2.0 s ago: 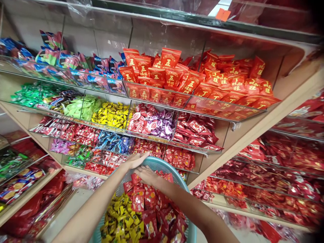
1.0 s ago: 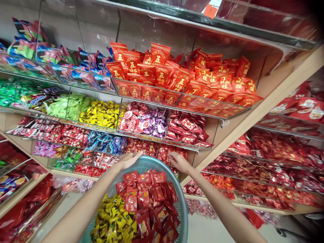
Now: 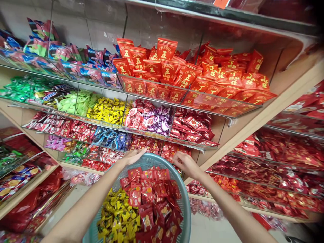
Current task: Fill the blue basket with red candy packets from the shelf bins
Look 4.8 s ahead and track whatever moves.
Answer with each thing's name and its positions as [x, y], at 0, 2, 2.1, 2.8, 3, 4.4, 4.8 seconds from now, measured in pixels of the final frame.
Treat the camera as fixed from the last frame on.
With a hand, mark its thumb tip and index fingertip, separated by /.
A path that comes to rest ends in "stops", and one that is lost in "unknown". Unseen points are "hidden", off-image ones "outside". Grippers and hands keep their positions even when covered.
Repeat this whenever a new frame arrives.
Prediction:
blue plastic basket: [139, 209] [142, 206] [142, 206] [141, 203] [141, 202] [138, 209] [139, 211]
red candy packet with orange dots: hidden hidden hidden hidden hidden [150, 165] [126, 180]
right hand: [173, 159]/[175, 164] [172, 157]/[175, 156] [171, 158]/[174, 154] [145, 168]/[144, 162] [165, 153]/[163, 152] [157, 161]/[158, 162] [131, 174]/[129, 176]

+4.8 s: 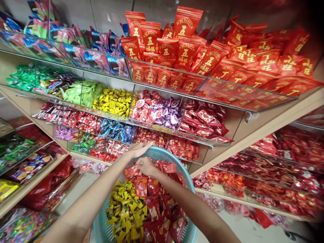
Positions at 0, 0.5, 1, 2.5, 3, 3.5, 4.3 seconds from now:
blue plastic basket: [146, 202] [144, 196] [144, 194] [146, 194] [145, 193] [146, 194] [145, 198]
right hand: [137, 167]/[135, 168] [173, 145]/[174, 149] [172, 151]/[176, 147] [171, 144]/[172, 139] [172, 142]/[177, 141] [170, 139]/[174, 143] [170, 145]/[176, 141]

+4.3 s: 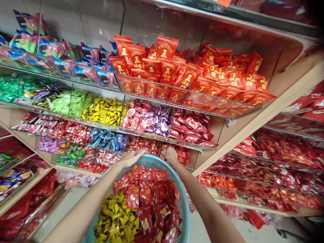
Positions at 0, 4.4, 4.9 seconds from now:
blue plastic basket: [138, 210] hidden [142, 196]
right hand: [163, 151]/[168, 148] [172, 150]/[172, 145] [168, 142]/[170, 137]

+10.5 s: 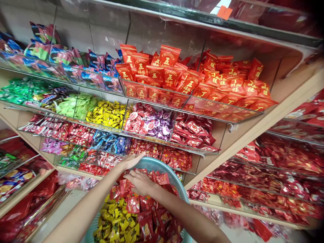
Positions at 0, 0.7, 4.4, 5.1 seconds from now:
handful of red candy packets: hidden hidden [177, 162] [135, 184]

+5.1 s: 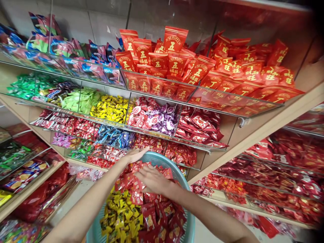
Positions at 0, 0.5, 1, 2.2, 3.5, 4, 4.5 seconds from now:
handful of red candy packets: [139, 177] [131, 186] [131, 182] hidden hidden hidden hidden
right hand: [141, 192]/[136, 176] [130, 198]/[128, 182] [131, 190]/[128, 175] [157, 162]/[155, 158] [184, 162]/[186, 153] [183, 160]/[184, 157] [179, 162]/[181, 152]

